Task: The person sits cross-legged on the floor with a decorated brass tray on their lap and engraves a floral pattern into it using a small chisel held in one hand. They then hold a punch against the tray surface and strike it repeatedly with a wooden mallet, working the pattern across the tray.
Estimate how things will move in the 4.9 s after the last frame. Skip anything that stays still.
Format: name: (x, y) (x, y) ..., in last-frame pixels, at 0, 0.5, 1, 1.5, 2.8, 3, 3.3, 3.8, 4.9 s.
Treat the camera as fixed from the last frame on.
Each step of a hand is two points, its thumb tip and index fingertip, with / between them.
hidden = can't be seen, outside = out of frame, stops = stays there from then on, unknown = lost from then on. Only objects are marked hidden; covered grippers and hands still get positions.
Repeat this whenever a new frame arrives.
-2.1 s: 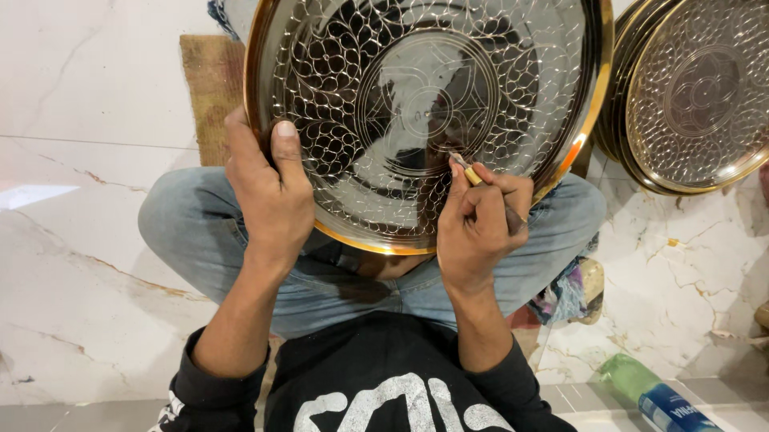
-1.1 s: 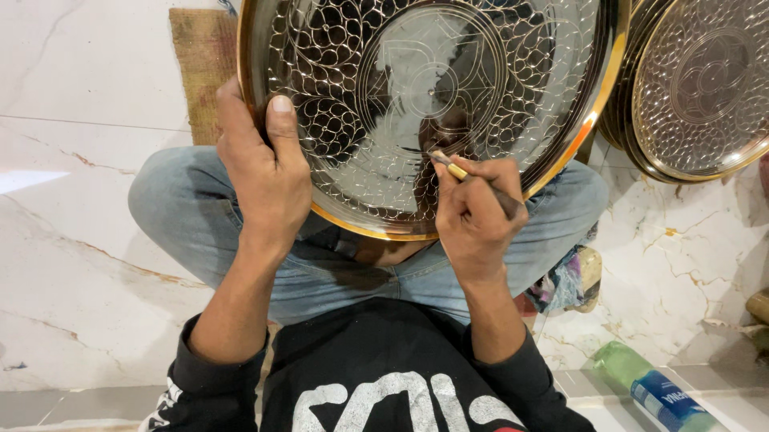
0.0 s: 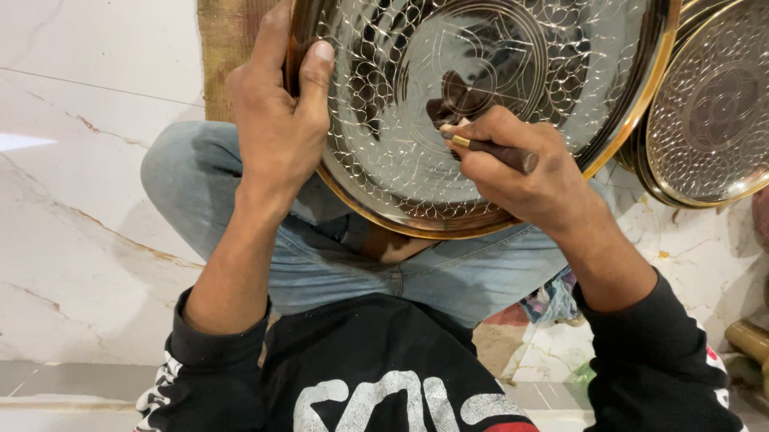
engraved brass tray: (471, 70) (471, 77) (467, 74) (469, 74) (477, 71) (477, 72) (477, 74) (477, 75) (498, 120)
small wooden-handled chisel: (489, 149) (501, 166) (520, 177) (521, 167) (506, 147) (503, 145) (505, 149) (517, 154) (333, 227)
left hand: (321, 46)/(305, 2) (318, 47)/(307, 4) (323, 100)/(300, 69) (327, 99)/(310, 84) (328, 40)/outside (326, 42)/outside (325, 42)/(317, 3) (332, 44)/(316, 3) (359, 233)/(360, 210)
right hand: (465, 152)/(478, 164) (468, 162)/(494, 181) (490, 157)/(510, 176) (492, 141)/(503, 175) (470, 151)/(483, 155) (470, 150)/(485, 156) (473, 150)/(493, 164) (485, 157)/(508, 171) (538, 269)/(586, 262)

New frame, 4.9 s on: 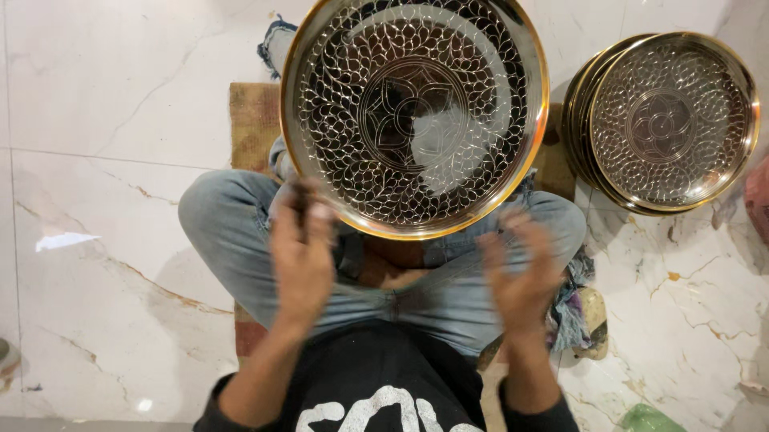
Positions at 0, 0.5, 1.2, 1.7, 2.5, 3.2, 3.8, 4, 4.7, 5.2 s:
small wooden-handled chisel: (303, 204) (280, 156) (294, 123) (414, 92) (419, 103) (359, 126) (367, 119) (387, 96) (413, 102) (448, 132)
flat wooden mallet: hidden hidden (569, 291) (561, 237) (551, 136) (445, 88) (441, 86) (535, 73) (586, 102) (557, 180)
left hand: (322, 207)/(325, 193) (295, 151)/(291, 142) (308, 131)/(299, 102) (424, 113)/(431, 65) (416, 122)/(443, 78) (389, 119)/(370, 106) (397, 117)/(381, 94) (406, 114)/(387, 71) (424, 123)/(422, 81) (420, 138)/(468, 121)
right hand: (483, 240)/(514, 223) (513, 309)/(542, 280) (543, 305)/(572, 284) (501, 267)/(537, 246) (543, 167)/(579, 120) (522, 98)/(466, 43) (546, 131)/(512, 53) (541, 106)/(555, 51) (562, 148)/(564, 92) (529, 216)/(570, 170)

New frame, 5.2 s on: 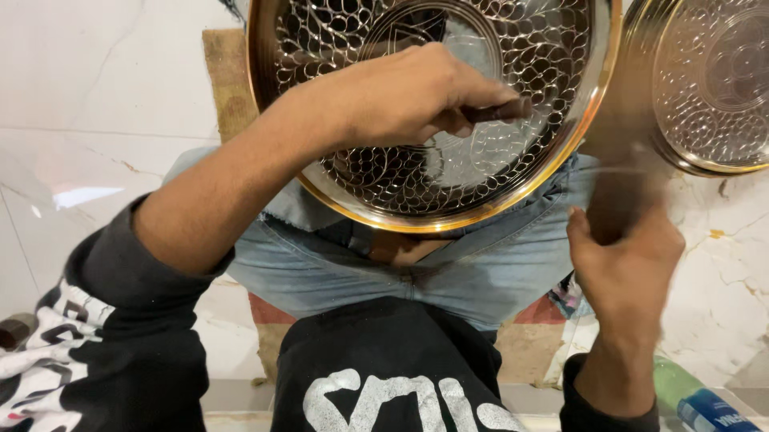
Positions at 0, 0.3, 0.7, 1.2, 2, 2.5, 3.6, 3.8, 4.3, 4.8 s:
small wooden-handled chisel: (487, 113) (487, 100) (482, 116) (453, 67) (419, 64) (476, 73) (307, 90) (402, 70) (540, 121) (535, 122)
flat wooden mallet: (625, 168) (642, 151) (652, 179) (717, 108) (657, 45) (617, 82) (641, 148) (652, 205) (633, 200) (672, 187)
left hand: (449, 120)/(516, 98) (469, 123)/(511, 85) (464, 129)/(517, 99) (451, 100)/(469, 43) (434, 88)/(417, 45) (464, 99)/(495, 43) (362, 106)/(328, 67) (437, 112)/(425, 57) (511, 140)/(579, 115) (505, 139)/(567, 110)
right hand: (582, 208)/(646, 157) (595, 204)/(664, 148) (573, 223)/(650, 192) (636, 171)/(696, 138) (637, 100)/(672, 25) (643, 167)/(701, 110) (538, 193)/(616, 167) (557, 225)/(635, 212) (573, 232)/(661, 197) (588, 212)/(651, 191)

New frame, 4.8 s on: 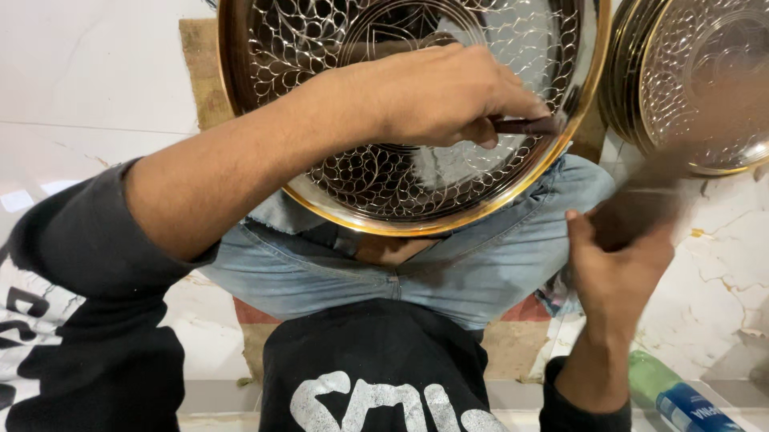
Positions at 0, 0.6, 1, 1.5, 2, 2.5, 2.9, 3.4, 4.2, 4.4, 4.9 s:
small wooden-handled chisel: (517, 125) (511, 128) (479, 92) (409, 101) (453, 85) (525, 142) (445, 72) (465, 80) (513, 145) (508, 130) (511, 110)
flat wooden mallet: (655, 192) (656, 195) (714, 140) (537, 71) (665, 85) (661, 226) (669, 144) (716, 99) (620, 220) (629, 203) (678, 180)
left hand: (485, 142)/(549, 113) (482, 148)/(537, 117) (476, 120)/(500, 71) (439, 115)/(417, 93) (470, 112)/(467, 70) (489, 145)/(533, 130) (459, 106)/(450, 35) (461, 115)/(472, 57) (479, 155)/(527, 139) (476, 149)/(523, 119) (480, 131)/(545, 92)
right hand: (571, 216)/(634, 195) (567, 218)/(653, 178) (636, 180)/(690, 139) (633, 116)/(624, 75) (652, 141)/(671, 89) (572, 233)/(643, 212) (586, 207)/(686, 160) (683, 138)/(690, 131) (558, 229)/(649, 203) (564, 221)/(668, 190) (594, 219)/(725, 199)

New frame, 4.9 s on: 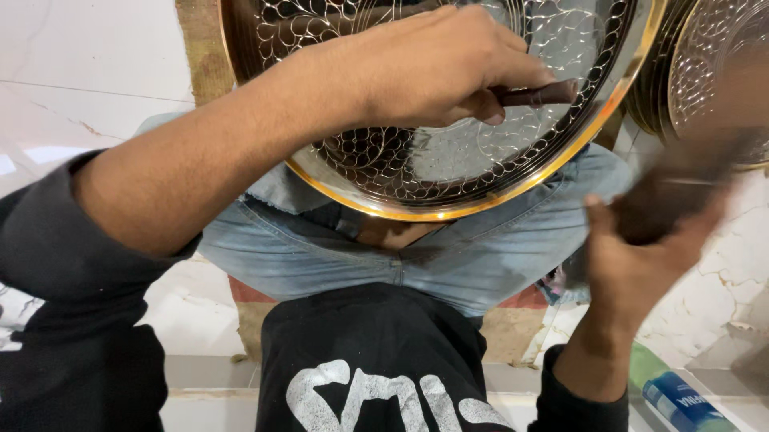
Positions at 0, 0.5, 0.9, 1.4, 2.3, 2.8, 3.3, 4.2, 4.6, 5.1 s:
engraved brass tray: (441, 29) (441, 29) (441, 29) (441, 29) (441, 29) (441, 29) (441, 29) (437, 56) (422, 37) (422, 37)
small wooden-handled chisel: (529, 96) (500, 62) (437, 70) (516, 76) (481, 68) (383, 82) (413, 80) (348, 59) (318, 50) (316, 39)
flat wooden mallet: (685, 174) (711, 146) (727, 73) (716, 130) (716, 123) (553, 44) (566, 52) (667, 261) (609, 70) outside
left hand: (495, 116)/(565, 79) (479, 95)/(516, 44) (459, 95)/(446, 53) (484, 103)/(545, 56) (464, 99)/(496, 45) (424, 90)/(390, 72) (446, 90)/(425, 48) (370, 35)/(334, 6) (359, 59)/(312, 28) (358, 50)/(308, 14)
right hand: (598, 210)/(729, 195) (641, 169)/(689, 131) (645, 157)/(690, 122) (640, 179)/(726, 140) (626, 172)/(722, 106) (625, 158)/(716, 59) (621, 154)/(722, 50) (568, 239)/(655, 233) (626, 168)/(736, 72) outside

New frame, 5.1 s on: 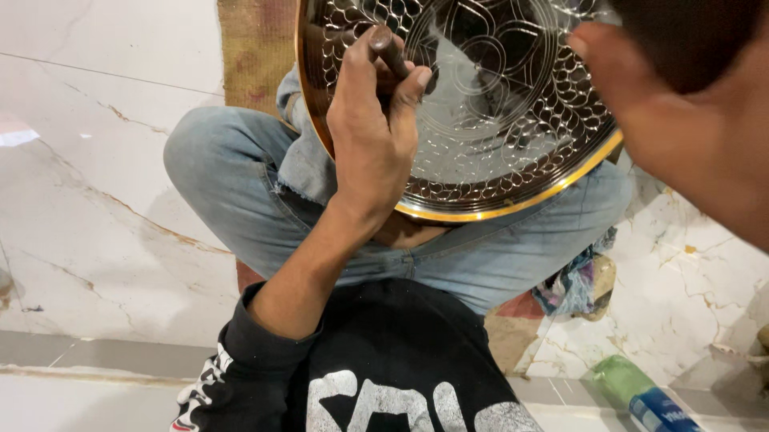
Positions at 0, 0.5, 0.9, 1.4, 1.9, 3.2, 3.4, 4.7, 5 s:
small wooden-handled chisel: (392, 59) (392, 66) (391, 67) (486, 67) (497, 74) (466, 52) (422, 65) (400, 92) (434, 65)
flat wooden mallet: (685, 34) (514, 42) (479, 29) (669, 105) (655, 188) (718, 72) (557, 46) (485, 51) (655, 77)
left hand: (422, 70)/(391, 40) (419, 71)/(390, 41) (423, 74)/(394, 57) (479, 94)/(506, 49) (480, 107)/(525, 60) (473, 84)/(481, 16) (447, 79)/(428, 32) (431, 89)/(407, 72) (454, 91)/(439, 56)
right hand: (600, 35)/(642, 26) (607, 78)/(607, 47) (611, 88)/(629, 46) (634, 159)/(683, 108) (561, 229)/(650, 204) (656, 108)/(686, 77) (629, 111)/(658, 78) (578, 92)/(600, 56) (613, 100)/(635, 61)

